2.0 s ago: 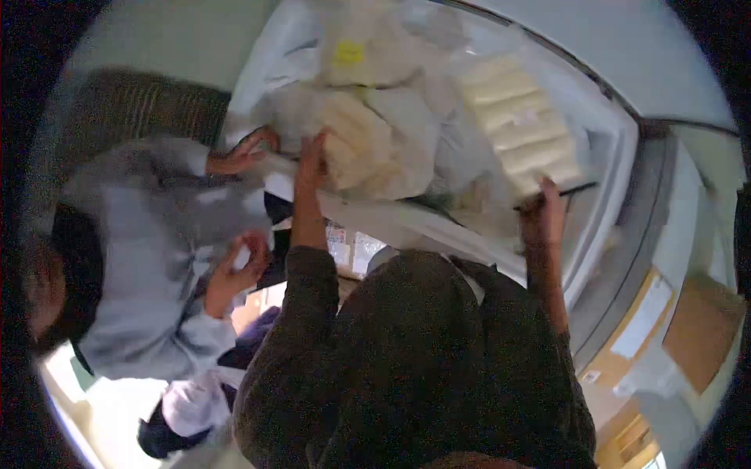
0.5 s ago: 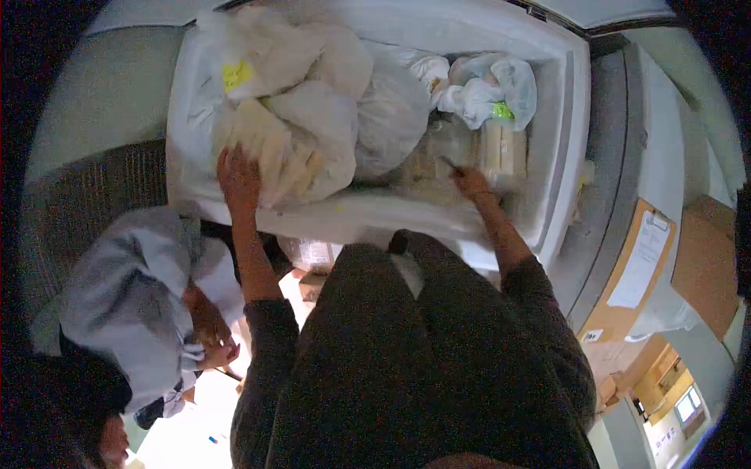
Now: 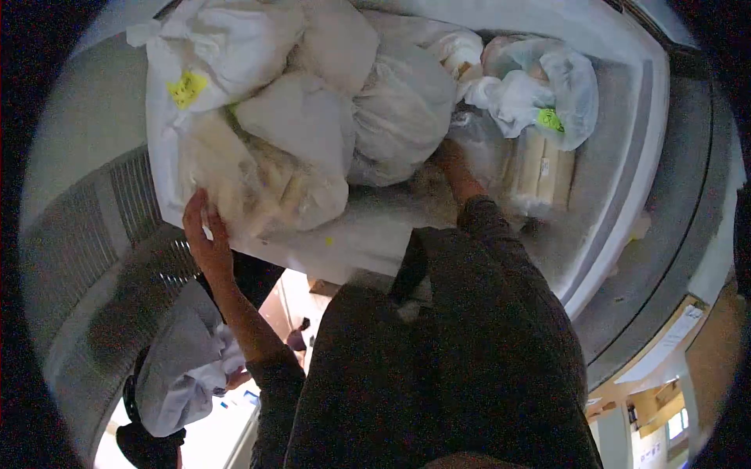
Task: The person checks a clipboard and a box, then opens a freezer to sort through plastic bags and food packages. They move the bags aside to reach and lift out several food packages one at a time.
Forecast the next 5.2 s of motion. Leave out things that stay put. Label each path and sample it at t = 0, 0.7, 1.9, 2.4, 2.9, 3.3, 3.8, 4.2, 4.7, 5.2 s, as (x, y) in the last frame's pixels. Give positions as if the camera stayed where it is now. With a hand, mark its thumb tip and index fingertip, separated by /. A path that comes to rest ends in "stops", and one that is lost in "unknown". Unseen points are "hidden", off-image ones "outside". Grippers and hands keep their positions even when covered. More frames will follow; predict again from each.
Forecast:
translucent plastic bag of food packs: (472, 158) (472, 158) (478, 158) (477, 162) (484, 175) (484, 175) (418, 60) (444, 54) (452, 49) (444, 49)
left hand: (212, 213)/(201, 196) (461, 230)/(462, 220) (435, 193)/(430, 194) (465, 185)/(462, 182) (455, 173)/(450, 171) (417, 163)/(427, 178) (307, 34)/(315, 33) (367, 22)/(362, 5) (464, 130)/(456, 115) (423, 76)/(412, 73)
right hand: (431, 149)/(438, 144) (460, 161)/(466, 157) unknown

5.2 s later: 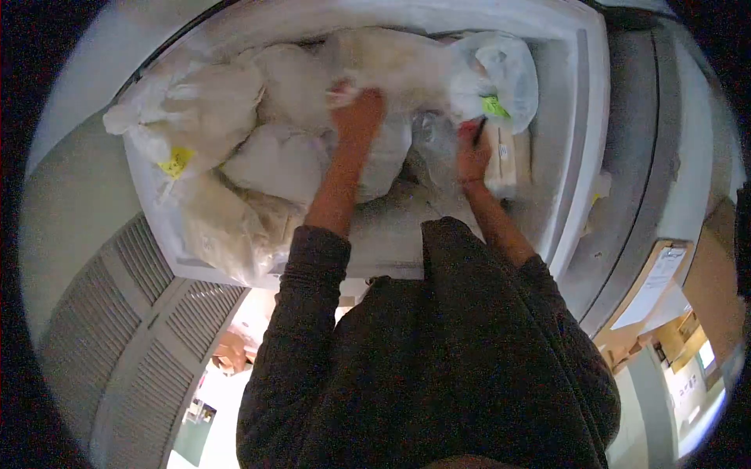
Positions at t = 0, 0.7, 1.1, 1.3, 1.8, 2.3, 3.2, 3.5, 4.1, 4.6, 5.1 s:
translucent plastic bag of food packs: (390, 68) (371, 68) (387, 66) (394, 59) stops
plastic bag of stacked roll packs: (435, 152) (432, 149) (430, 148) (440, 160) (453, 208) (527, 324) (429, 332) (431, 306) (428, 285) (413, 285) (395, 283)
left hand: (376, 101)/(366, 100) (336, 93)/(324, 84) (386, 91)/(370, 78) (476, 298)/(484, 288) (433, 190)/(454, 190) (537, 208)/(584, 211) (367, 340)/(410, 320) (383, 277)/(408, 263) (381, 238)/(399, 218) (403, 248)/(414, 225) (370, 307)/(366, 269)
right hand: (463, 126)/(457, 124) (409, 117)/(410, 119) (443, 158)/(443, 160) (462, 190)/(461, 192) (476, 238)/(475, 238) (522, 393)/(541, 367) (507, 314)/(476, 282) (496, 332)/(493, 291) (498, 350)/(491, 340) (439, 348)/(453, 340) (422, 322)/(439, 329)

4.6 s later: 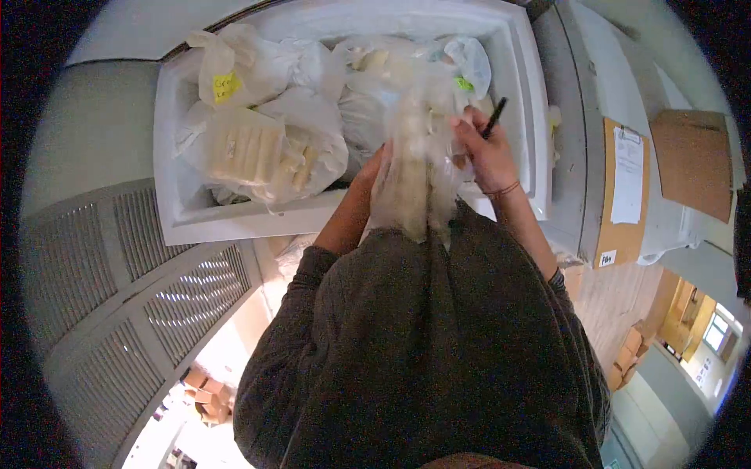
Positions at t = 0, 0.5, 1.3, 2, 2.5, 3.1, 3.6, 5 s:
clear pack of pale rolls: (477, 120) (477, 120) (477, 120) (477, 120) (482, 109) (442, 104) (460, 94) (464, 92)
plastic bag of stacked roll packs: (419, 158) (398, 157) (360, 150) (336, 63) (352, 63) stops
left hand: (407, 136)/(413, 135) (381, 190)/(375, 168) (353, 103)/(352, 99) (371, 87)/(356, 74) (452, 97)/(449, 109) (440, 96)/(447, 103) (462, 91)/(466, 104) (466, 96)/(461, 102)
right hand: (453, 122)/(461, 128) (433, 166)/(450, 169) (372, 92)/(377, 91) (429, 101)/(441, 102) (476, 117)/(480, 123) (482, 146)/(482, 162) (467, 111)/(468, 114) (468, 138)/(461, 141)

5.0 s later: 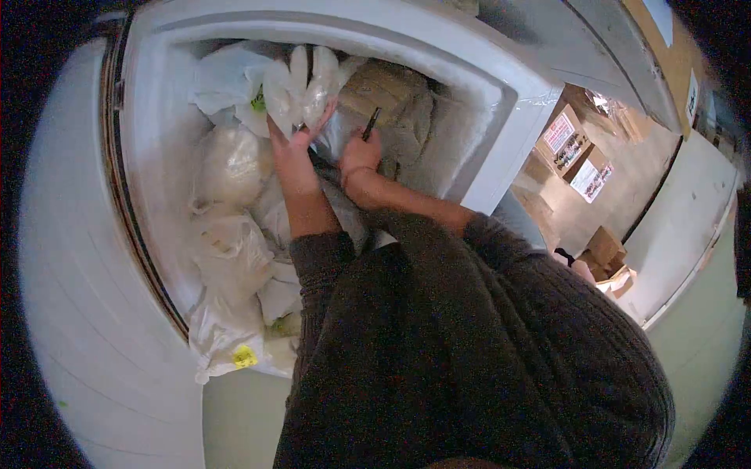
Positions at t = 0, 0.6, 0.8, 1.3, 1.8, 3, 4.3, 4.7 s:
clear pack of pale rolls: (282, 94) (324, 89) (338, 89) stops
translucent plastic bag of food packs: (232, 166) (232, 166) (232, 166) (241, 168) (246, 161) hidden hidden hidden
plastic bag of stacked roll packs: (230, 250) (230, 250) (230, 250) (218, 250) (205, 262) (223, 253) hidden hidden
left hand: (288, 95)/(299, 90) (331, 105)/(310, 116) (289, 150)/(273, 161) (206, 260)/(202, 273) (197, 271)/(195, 276) (208, 264)/(208, 269) (186, 185)/(177, 185) (320, 119)/(326, 122)
right hand: (358, 124)/(360, 128) (226, 146)/(223, 115) (215, 194)/(205, 168) (213, 189)/(193, 171) (206, 174)/(207, 162) unknown

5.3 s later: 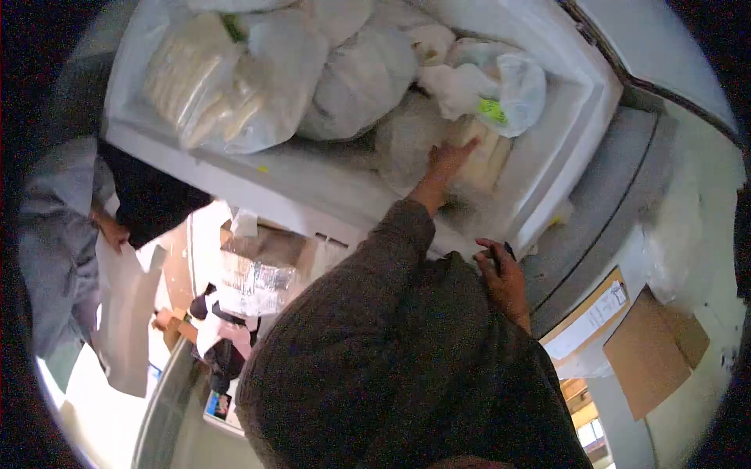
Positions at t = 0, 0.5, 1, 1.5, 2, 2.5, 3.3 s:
clear labeled pack of three rolls: hidden hidden (426, 148) (518, 175) (528, 189) (512, 181) (558, 250)
left hand: (473, 140)/(452, 138) (367, 150)/(362, 143) (396, 95)/(406, 101) (463, 276)/(488, 267) (469, 292)/(469, 290) (458, 309)/(456, 290) (470, 282)/(467, 272)
right hand: (478, 257)/(480, 243) (471, 267)/(475, 251) (475, 252)/(478, 233) (561, 234)/(533, 197) (568, 258)/(545, 205) (557, 249)/(534, 213) (569, 306)/(567, 281)

